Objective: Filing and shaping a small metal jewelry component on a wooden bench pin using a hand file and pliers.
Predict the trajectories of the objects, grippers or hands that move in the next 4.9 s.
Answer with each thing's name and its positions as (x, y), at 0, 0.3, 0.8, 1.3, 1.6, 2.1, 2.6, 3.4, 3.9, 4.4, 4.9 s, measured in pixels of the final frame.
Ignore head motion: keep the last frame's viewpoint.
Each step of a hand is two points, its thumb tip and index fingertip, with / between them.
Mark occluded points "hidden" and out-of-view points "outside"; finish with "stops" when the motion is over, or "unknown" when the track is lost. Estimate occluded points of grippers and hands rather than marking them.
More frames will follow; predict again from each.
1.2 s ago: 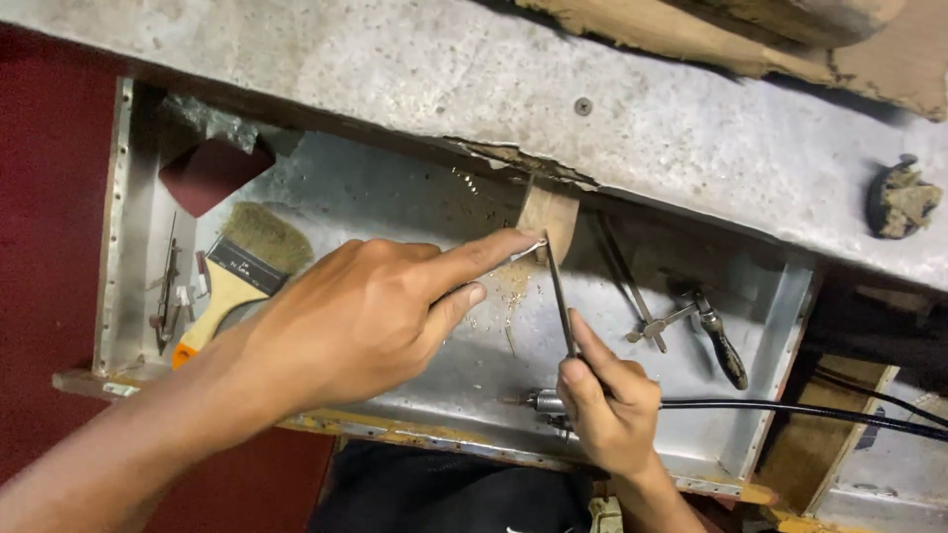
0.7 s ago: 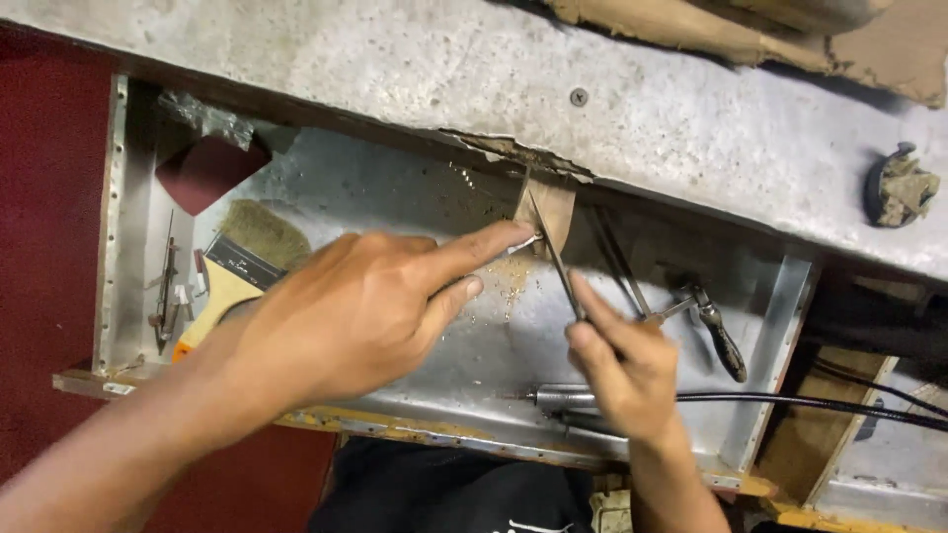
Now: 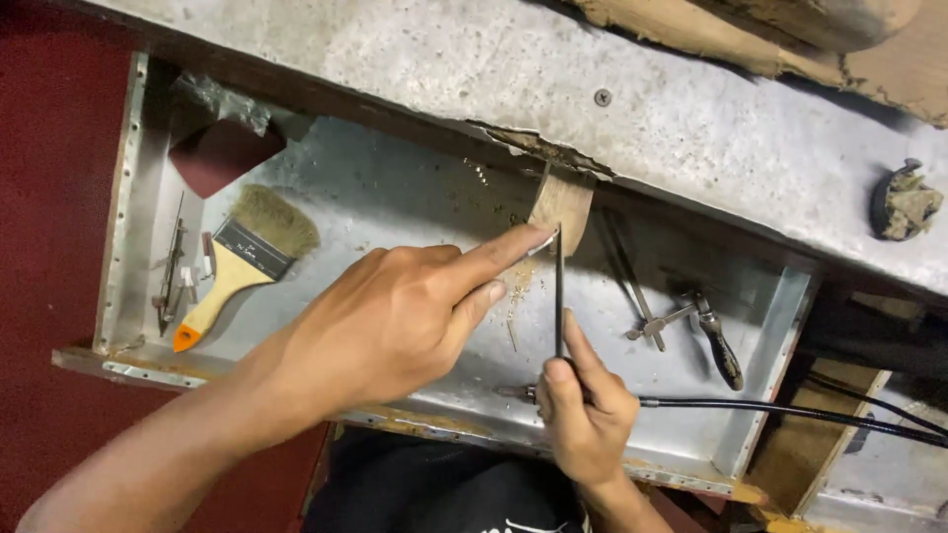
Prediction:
metal hand file: (558, 308) (566, 311) (564, 299) (568, 265) (569, 273) (579, 306) (616, 352) (625, 358) (629, 310) (590, 321) (572, 291)
dark-handled pliers: (530, 252) hidden hidden hidden hidden hidden (515, 403) (517, 421) (508, 347) (500, 276) (501, 274)
small metal jewelry piece: (555, 232) (560, 255) (558, 250) (558, 255) (559, 256) (566, 260) (584, 373) (589, 405) (581, 333) (573, 259) hidden
left hand: (494, 303)/(550, 230) (506, 318)/(549, 246) (505, 315)/(551, 241) (502, 314)/(547, 242) (504, 314)/(548, 242) (510, 316)/(557, 246) (524, 419)/(580, 359) (516, 439)/(582, 391) (498, 335)/(538, 278) (483, 275)/(566, 255) (497, 274)/(561, 256)
right hand: (554, 366)/(577, 318) (563, 368)/(582, 320) (558, 353)/(575, 311) (557, 332)/(580, 290) (565, 339)/(582, 293) (578, 349)/(592, 303) (572, 383)/(581, 351) (584, 405)/(582, 384) (626, 363)/(637, 324) (597, 377)/(609, 334) (585, 354)/(605, 316)

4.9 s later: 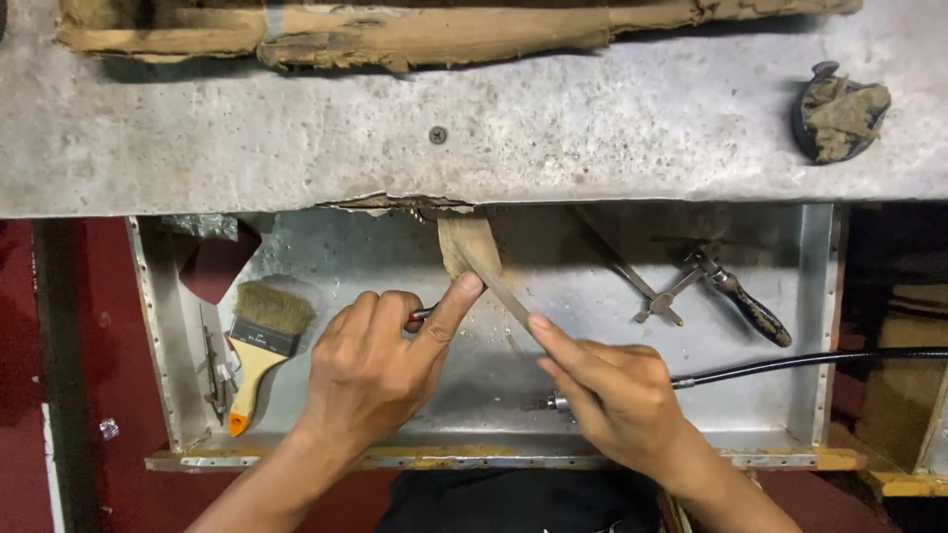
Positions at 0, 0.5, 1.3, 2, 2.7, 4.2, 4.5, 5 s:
metal hand file: (512, 305) (503, 292) (523, 305) (511, 289) (494, 277) (506, 288) (493, 276) (548, 296)
dark-handled pliers: (422, 314) (418, 319) (424, 315) (427, 313) (427, 313) (421, 317) (422, 312) (448, 405)
small metal jewelry piece: hidden hidden (491, 279) hidden hidden hidden hidden (522, 365)
left hand: (428, 311)/(471, 281) (417, 314)/(469, 283) (398, 307)/(480, 286) (391, 309)/(484, 286) (394, 305)/(483, 285) (393, 314)/(472, 283) (392, 312)/(471, 283) (457, 419)/(493, 357)
right hand: (548, 363)/(545, 324) (540, 347)/(541, 304) (562, 365)/(549, 314) (554, 364)/(544, 310) (544, 357)/(532, 302) (560, 344)/(542, 321) (546, 342)/(533, 319) (549, 375)/(538, 338)

